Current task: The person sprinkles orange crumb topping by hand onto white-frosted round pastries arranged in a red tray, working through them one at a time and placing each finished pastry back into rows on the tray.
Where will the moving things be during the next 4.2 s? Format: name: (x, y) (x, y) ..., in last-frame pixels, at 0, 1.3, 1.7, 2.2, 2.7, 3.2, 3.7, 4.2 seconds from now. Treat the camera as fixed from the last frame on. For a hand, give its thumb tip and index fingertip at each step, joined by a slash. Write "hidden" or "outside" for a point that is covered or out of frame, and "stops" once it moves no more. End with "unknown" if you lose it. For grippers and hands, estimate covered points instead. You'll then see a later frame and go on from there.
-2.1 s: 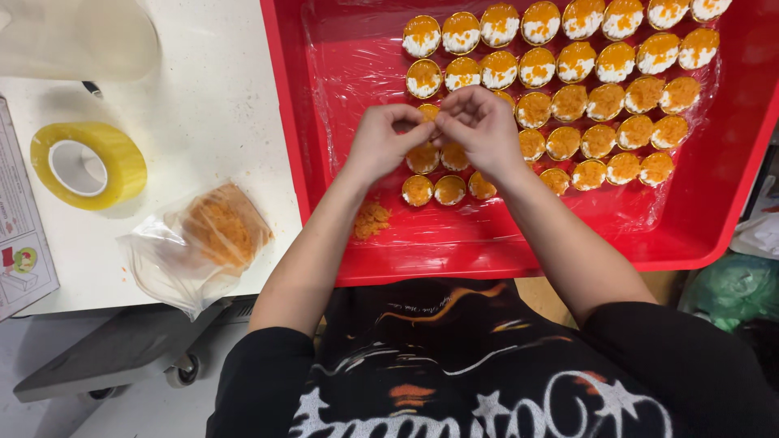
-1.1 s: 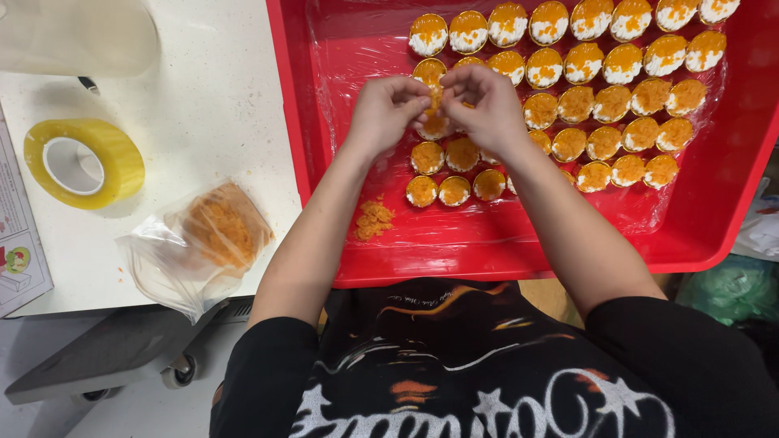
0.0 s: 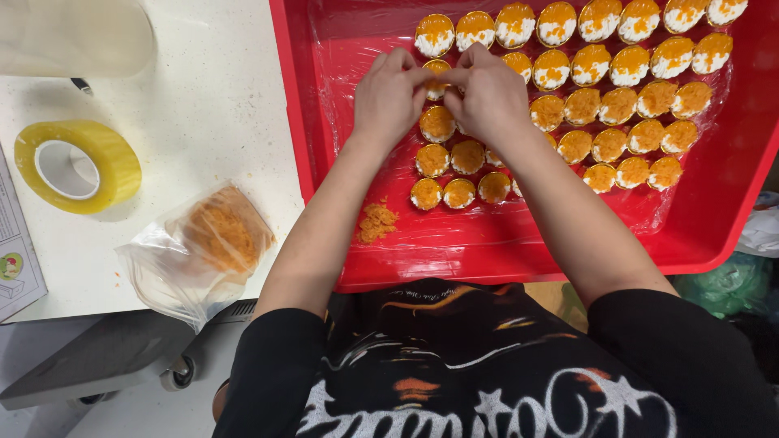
pinch of orange crumb topping: hidden (375, 188) (399, 202) (422, 193) (451, 107) (437, 74) stops
left hand: (424, 88)/(429, 76) (370, 203)/(367, 184) (400, 196)/(400, 187) (412, 192)/(411, 178) (445, 103)/(444, 99) (432, 80)/(423, 81) (426, 94)/(434, 82) (356, 172)/(347, 148)
right hand: (452, 93)/(441, 79) (391, 190)/(395, 187) (411, 195)/(411, 197) (435, 180)/(431, 184) (460, 99)/(457, 102) (449, 76)/(451, 72) (452, 78)/(450, 71) (400, 206)/(402, 200)

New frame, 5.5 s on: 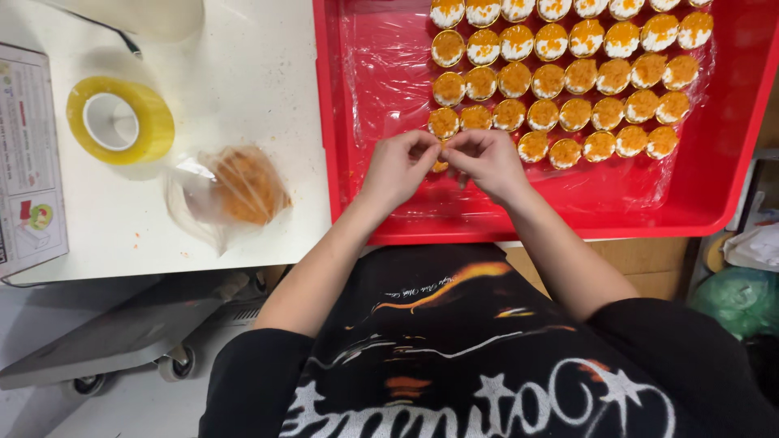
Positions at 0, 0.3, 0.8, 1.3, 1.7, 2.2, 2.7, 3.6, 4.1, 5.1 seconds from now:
pinch of orange crumb topping: (441, 148) (457, 115) (451, 55) (449, 55) (449, 58) (449, 56) (448, 54) (449, 45) stops
pinch of orange crumb topping: hidden hidden hidden hidden hidden hidden hidden hidden (391, 178) (422, 173)
left hand: (437, 148)/(437, 144) (450, 128)/(443, 127) (437, 68)/(430, 70) (438, 61)/(437, 54) (436, 89)/(446, 67) (435, 80)/(441, 57) (443, 79)/(447, 56) (364, 152)/(361, 135) (357, 197)/(358, 184) (416, 176)/(421, 163)
right hand: (447, 152)/(444, 153) (462, 129)/(459, 129) (466, 65)/(468, 62) (466, 63)/(460, 57) (469, 72)/(461, 62) (471, 70)/(464, 60) (474, 78)/(461, 65) (448, 174)/(447, 166) (401, 175)/(406, 173) (433, 175)/(427, 172)

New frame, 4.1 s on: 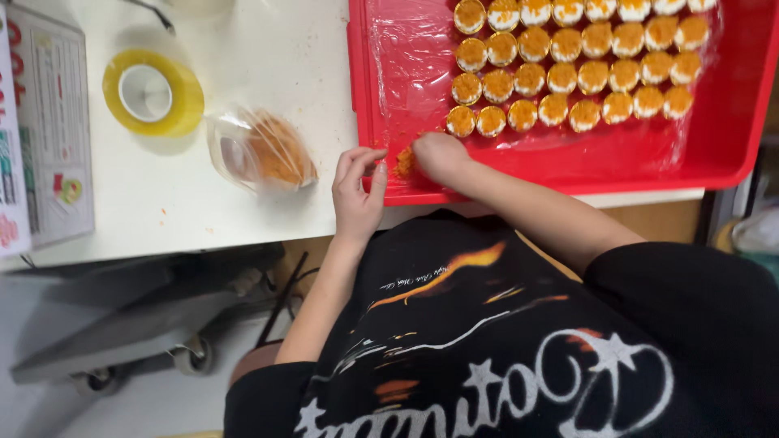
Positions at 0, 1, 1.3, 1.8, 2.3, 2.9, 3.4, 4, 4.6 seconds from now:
pinch of orange crumb topping: (408, 159) (443, 145) (457, 147) (477, 143) (489, 120) (507, 60) (498, 63) (494, 44) (495, 42)
left hand: (382, 167)/(381, 155) (437, 149)/(441, 137) (439, 156)/(436, 137) (472, 151)/(471, 150) (489, 127)/(487, 128) (508, 65)/(508, 68) (496, 53)/(497, 60) (493, 49)/(487, 46) (490, 39)/(491, 32)
right hand: (418, 156)/(422, 154) (455, 145)/(448, 143) (467, 148)/(461, 146) (487, 146)/(483, 144) (500, 124)/(495, 123) (520, 65)/(514, 67) (511, 51)/(509, 58) (502, 50)/(506, 50) (506, 42)/(507, 37)

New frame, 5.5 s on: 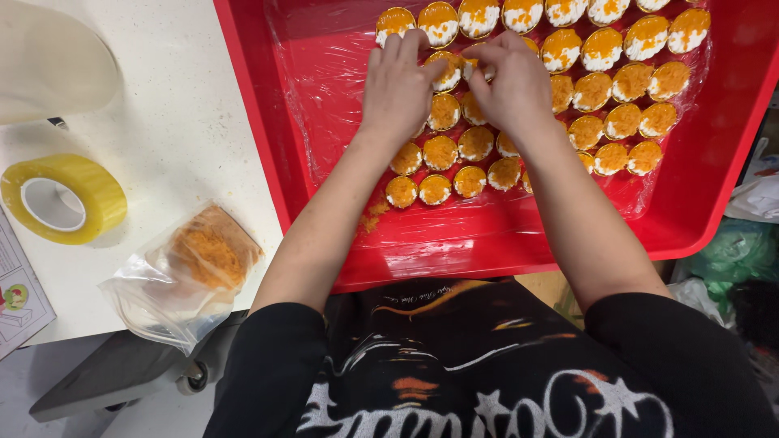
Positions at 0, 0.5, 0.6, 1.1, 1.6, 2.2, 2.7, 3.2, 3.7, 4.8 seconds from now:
pinch of orange crumb topping: hidden hidden hidden hidden hidden hidden (368, 185) (389, 183) (394, 200) (396, 195)
left hand: (424, 81)/(444, 62) (409, 76)/(408, 65) (414, 75)/(413, 64) (419, 74)/(417, 69) (428, 72)/(425, 70) (330, 150)/(330, 136) (324, 186)/(321, 177) (361, 176)/(360, 166) (395, 210)/(396, 197) (389, 199)/(390, 192)
right hand: (471, 69)/(468, 56) (457, 61)/(462, 58) (456, 59)/(462, 59) (456, 67)/(463, 66) (466, 69)/(461, 63) (472, 115)/(465, 104) (374, 202)/(375, 187) (393, 188)/(393, 188) (404, 204)/(400, 205) (404, 196)/(400, 192)

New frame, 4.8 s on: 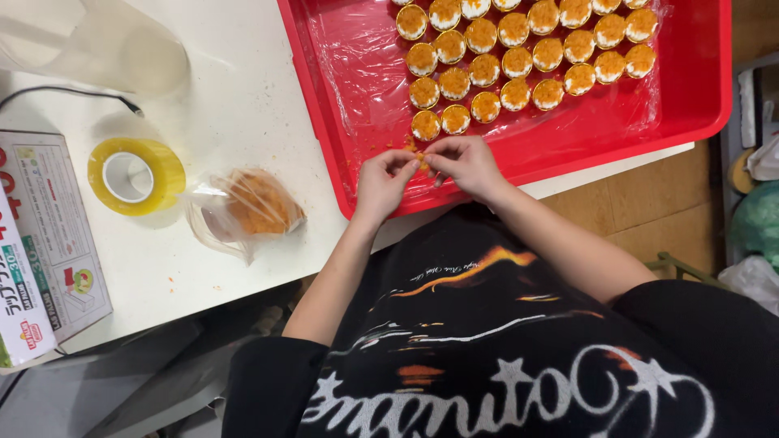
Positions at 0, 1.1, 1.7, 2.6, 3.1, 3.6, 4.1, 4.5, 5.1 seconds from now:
pinch of orange crumb topping: (421, 159) (448, 25) stops
left hand: (415, 163)/(415, 160) (436, 44)/(435, 41) (434, 44)/(432, 42) (415, 20)/(412, 23) (409, 55)/(406, 53) (411, 72)/(408, 71) (411, 73)/(407, 71) stops
right hand: (429, 157)/(425, 157) (460, 42)/(459, 42) (458, 40)/(458, 37) (452, 44)/(458, 44) (459, 50)/(450, 46) (466, 61)/(458, 55) (466, 53)/(451, 38) (460, 58)/(448, 51) (452, 55)/(450, 49)

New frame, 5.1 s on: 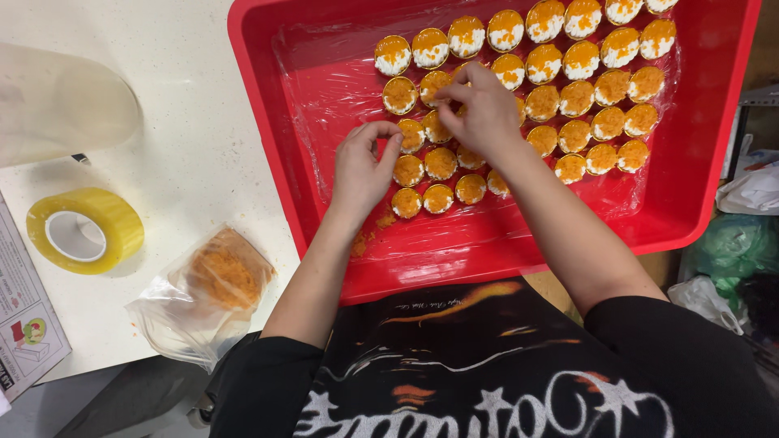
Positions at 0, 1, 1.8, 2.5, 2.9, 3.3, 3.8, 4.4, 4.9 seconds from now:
pinch of orange crumb topping: hidden hidden (462, 107) (465, 105) (464, 70) (463, 70) (460, 70) stops
left hand: (399, 137)/(396, 131) (398, 142)/(395, 136) (407, 145)/(406, 139) (458, 113)/(458, 107) (456, 70)/(454, 64) (455, 68)/(456, 64) (444, 64)/(452, 54) (458, 63)/(462, 53) (444, 85)/(448, 71)
right hand: (442, 106)/(440, 99) (455, 98)/(447, 88) (469, 111)/(460, 101) (470, 111)/(465, 112) (468, 80)/(472, 79) (469, 75)/(468, 60) (477, 73)/(471, 59) (465, 73)/(471, 73) (472, 75)/(470, 66)

